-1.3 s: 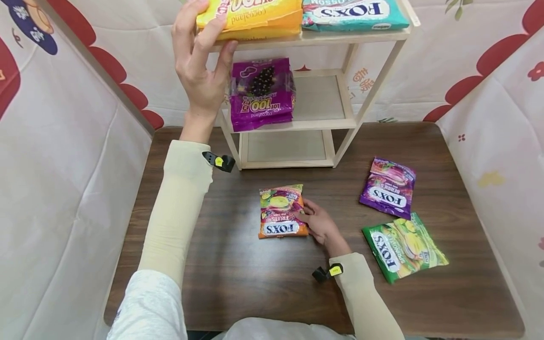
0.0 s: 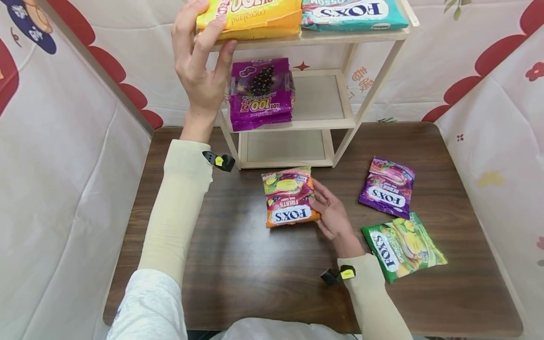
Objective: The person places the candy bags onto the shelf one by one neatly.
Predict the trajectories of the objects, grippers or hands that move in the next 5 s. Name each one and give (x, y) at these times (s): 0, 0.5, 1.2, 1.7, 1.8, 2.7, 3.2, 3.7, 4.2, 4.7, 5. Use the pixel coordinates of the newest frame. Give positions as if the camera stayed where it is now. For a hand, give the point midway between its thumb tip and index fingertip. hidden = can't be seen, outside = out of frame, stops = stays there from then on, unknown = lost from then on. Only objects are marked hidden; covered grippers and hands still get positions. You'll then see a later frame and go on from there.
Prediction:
orange Fox's Fruits candy bag: (289, 196) (306, 172) (324, 148) (332, 128) (330, 127) (322, 120) (319, 120) (322, 115) (322, 105) (323, 100) (323, 100)
right hand: (321, 188) (342, 164) (363, 142) (373, 121) (370, 119) (368, 116) (327, 140) (329, 136) (331, 125) (327, 124) (324, 126)

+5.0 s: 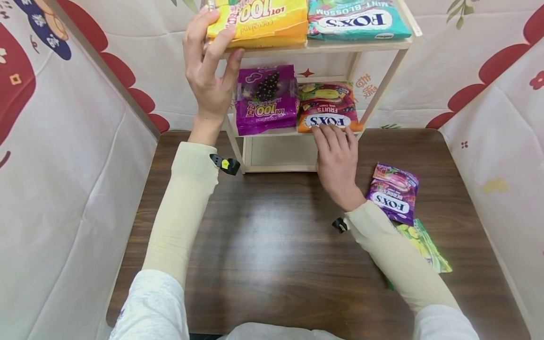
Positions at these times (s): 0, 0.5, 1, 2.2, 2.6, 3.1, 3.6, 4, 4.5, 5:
purple Fox's Berries candy bag: (394, 193) (394, 193) (394, 193) (394, 193) (394, 193) (383, 192) (381, 191) (363, 196) (343, 206) (319, 210)
right hand: (328, 131) (326, 122) (323, 123) (352, 161) (373, 174) (400, 180) (386, 185) (366, 192) (347, 202) (320, 208)

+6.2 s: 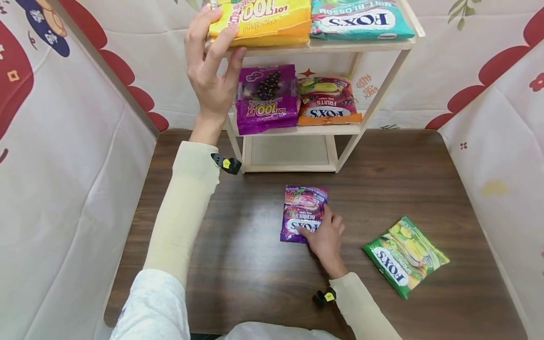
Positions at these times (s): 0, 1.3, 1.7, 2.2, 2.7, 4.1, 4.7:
purple Fox's Berries candy bag: (303, 213) (292, 213) (287, 203) (279, 187) (273, 175) (272, 169) (274, 163)
right hand: (322, 216) (314, 211) (309, 201) (301, 184) (281, 187) (284, 181) (282, 179)

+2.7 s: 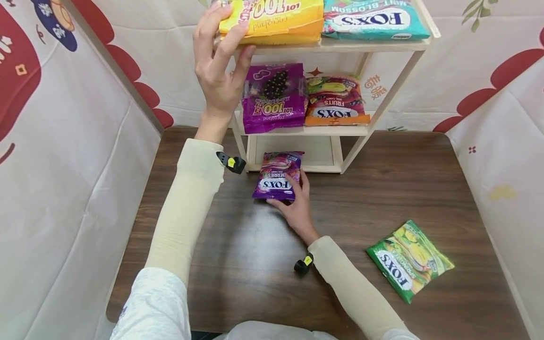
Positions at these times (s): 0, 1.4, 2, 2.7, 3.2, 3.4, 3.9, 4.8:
purple Fox's Berries candy bag: (279, 176) (277, 169) (279, 162) (272, 155) stops
right hand: (286, 187) (289, 181) (286, 179) (277, 170) (275, 165) (274, 167) (268, 178) (281, 188)

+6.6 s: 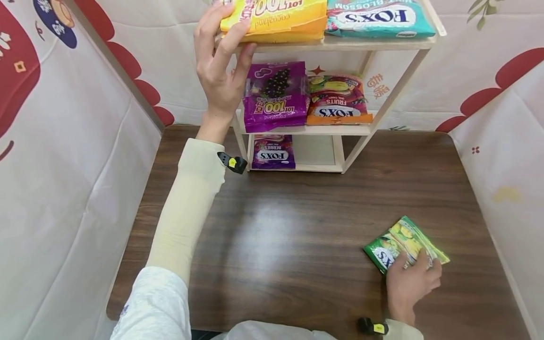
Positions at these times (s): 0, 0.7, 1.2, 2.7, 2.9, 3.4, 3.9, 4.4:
green Fox's candy bag: (405, 252) (376, 236) (358, 223) (309, 211) (309, 212) (307, 212) stops
right hand: (424, 252) (393, 233) (372, 219) (328, 206) (334, 211) stops

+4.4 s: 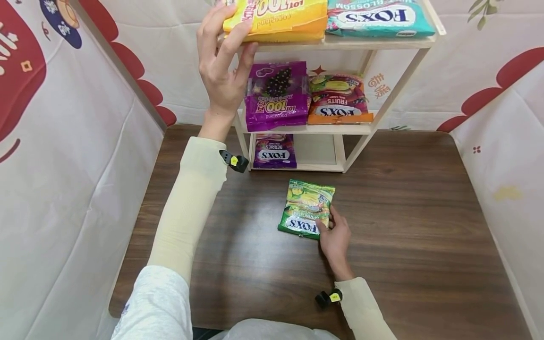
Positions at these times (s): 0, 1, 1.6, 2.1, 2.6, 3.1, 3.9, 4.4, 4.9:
green Fox's candy bag: (306, 209) (304, 209) (304, 208) (305, 206) (308, 202) (318, 183) (318, 170) stops
right hand: (334, 213) (328, 210) (329, 208) (330, 206) (334, 202) (344, 185) (344, 171) (336, 176) (321, 187)

